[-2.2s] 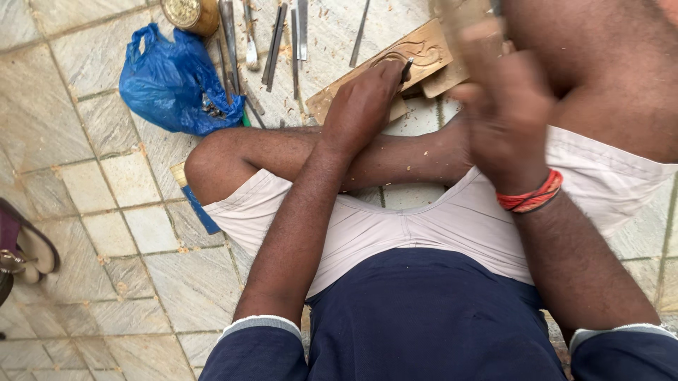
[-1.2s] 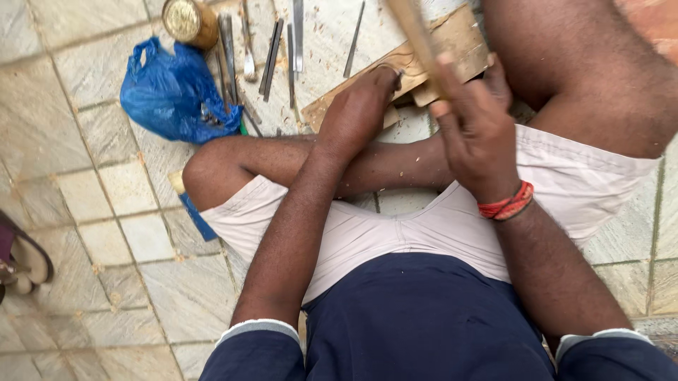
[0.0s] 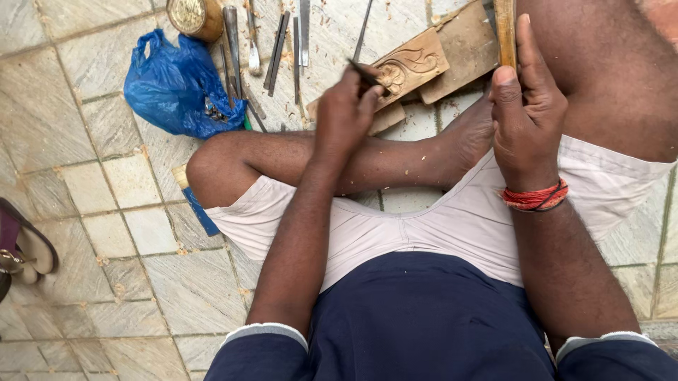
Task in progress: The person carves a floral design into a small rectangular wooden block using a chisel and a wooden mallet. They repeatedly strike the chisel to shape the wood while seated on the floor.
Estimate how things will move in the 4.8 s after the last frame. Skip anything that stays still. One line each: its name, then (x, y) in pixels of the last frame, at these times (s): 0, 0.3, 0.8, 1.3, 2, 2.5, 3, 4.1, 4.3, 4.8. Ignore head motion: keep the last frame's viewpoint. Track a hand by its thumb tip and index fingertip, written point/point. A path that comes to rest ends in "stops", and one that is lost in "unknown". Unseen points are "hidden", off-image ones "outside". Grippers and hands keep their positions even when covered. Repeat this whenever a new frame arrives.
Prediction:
flat wooden mallet stick: (506, 34) (471, 41) (360, 45) (407, 47) (492, 49) (359, 49) (400, 47) (397, 49) (381, 40) (514, 21)
short dark metal chisel: (367, 74) (375, 70) (388, 85) (381, 76) (383, 72) (381, 73) (379, 73) (388, 75) (382, 76) (322, 9)
left hand: (373, 85)/(370, 71) (389, 87)/(380, 74) (384, 90)/(379, 67) (384, 94)/(376, 76) (390, 89)/(382, 74) (385, 93)/(379, 74) (387, 87)/(373, 71) (394, 91)/(380, 63) (390, 88)/(374, 68) (326, 27)/(322, 12)
right hand: (498, 71)/(522, 26) (473, 88)/(492, 38) (421, 112)/(426, 64) (431, 106)/(441, 48) (493, 97)/(519, 30) (427, 105)/(441, 68) (427, 111)/(438, 53) (415, 117)/(432, 55) (425, 111)/(437, 55) (513, 65)/(533, 10)

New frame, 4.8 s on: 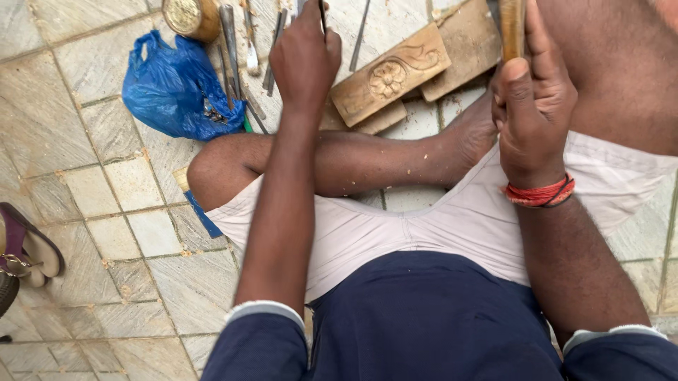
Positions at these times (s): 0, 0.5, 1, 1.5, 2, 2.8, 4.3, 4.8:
flat wooden mallet stick: (512, 29) outside outside outside (515, 6) (382, 70) (346, 151) (474, 62)
short dark metal chisel: (322, 16) outside (336, 38) stops
long thin metal chisel: (295, 65) (295, 65) (295, 65) (289, 35) (328, 48) (351, 117) (357, 127) (349, 95)
left hand: (326, 34)/(322, 19) (327, 24)/(326, 21) (278, 48)/(276, 46) (307, 46)/(299, 53) (346, 63)/(325, 46) (370, 104)/(358, 104) (369, 109)/(372, 112) (372, 95)/(364, 94)
right hand: (511, 71)/(530, 17) (517, 51)/(525, 12) (517, 49)/(521, 10) (509, 49)/(512, 7) (517, 60)/(521, 17) (424, 140)/(420, 79) (408, 142)/(375, 122) (489, 93)/(495, 50)

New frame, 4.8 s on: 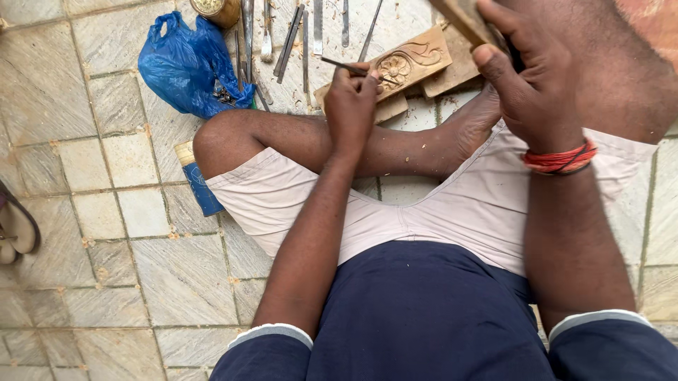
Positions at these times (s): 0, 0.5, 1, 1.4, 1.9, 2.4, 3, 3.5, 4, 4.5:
flat wooden mallet stick: (466, 21) (383, 13) (319, 49) (326, 53) (322, 29) (495, 27) (342, 113) (360, 124) (374, 131) (354, 83)
long thin metal chisel: (351, 68) (360, 71) (358, 78) (358, 78) (382, 78) (356, 65) hidden hidden hidden (348, 109)
left hand: (371, 75)/(364, 75) (377, 77)/(367, 69) (369, 82)/(362, 89) (370, 81)/(358, 83) (396, 79)/(393, 78) (376, 75)/(369, 69) (380, 98)/(376, 84) (375, 115)/(379, 108) (381, 118)/(373, 100) (370, 102)/(375, 101)
right hand: (478, 52)/(485, 11) (445, 57)/(442, 22) (386, 72)/(369, 47) (381, 71)/(370, 44) (411, 60)/(406, 34) (500, 47)/(505, 20) (416, 124)/(412, 87) (435, 124)/(410, 103) (451, 122)/(415, 102) (471, 99)/(459, 70)

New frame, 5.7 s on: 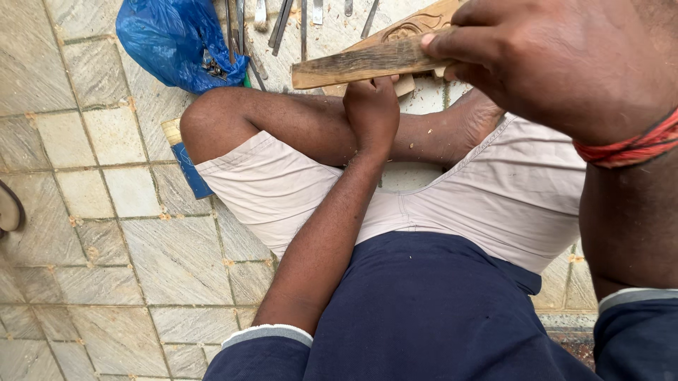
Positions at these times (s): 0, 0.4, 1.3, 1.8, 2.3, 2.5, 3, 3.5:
flat wooden mallet stick: (371, 62) (514, 15) (580, 18) (544, 29) (560, 25) (577, 23) (584, 24) (547, 32)
long thin metal chisel: hidden (352, 51) hidden hidden (458, 21) (460, 23) stops
left hand: (380, 69)/(389, 77) (385, 49)/(383, 40) (418, 60)/(423, 45) (406, 53)/(414, 48) (419, 48)/(431, 41) (425, 26)/(432, 21) (435, 39)/(440, 39) (435, 42)/(435, 43)
right hand: (448, 67)/(440, 36) (534, 44)/(542, 18) (559, 43)/(581, 22) (528, 52)/(552, 24) (559, 48)/(577, 21) (573, 47)/(580, 25) (583, 42)/(584, 27) (535, 62)/(557, 31)

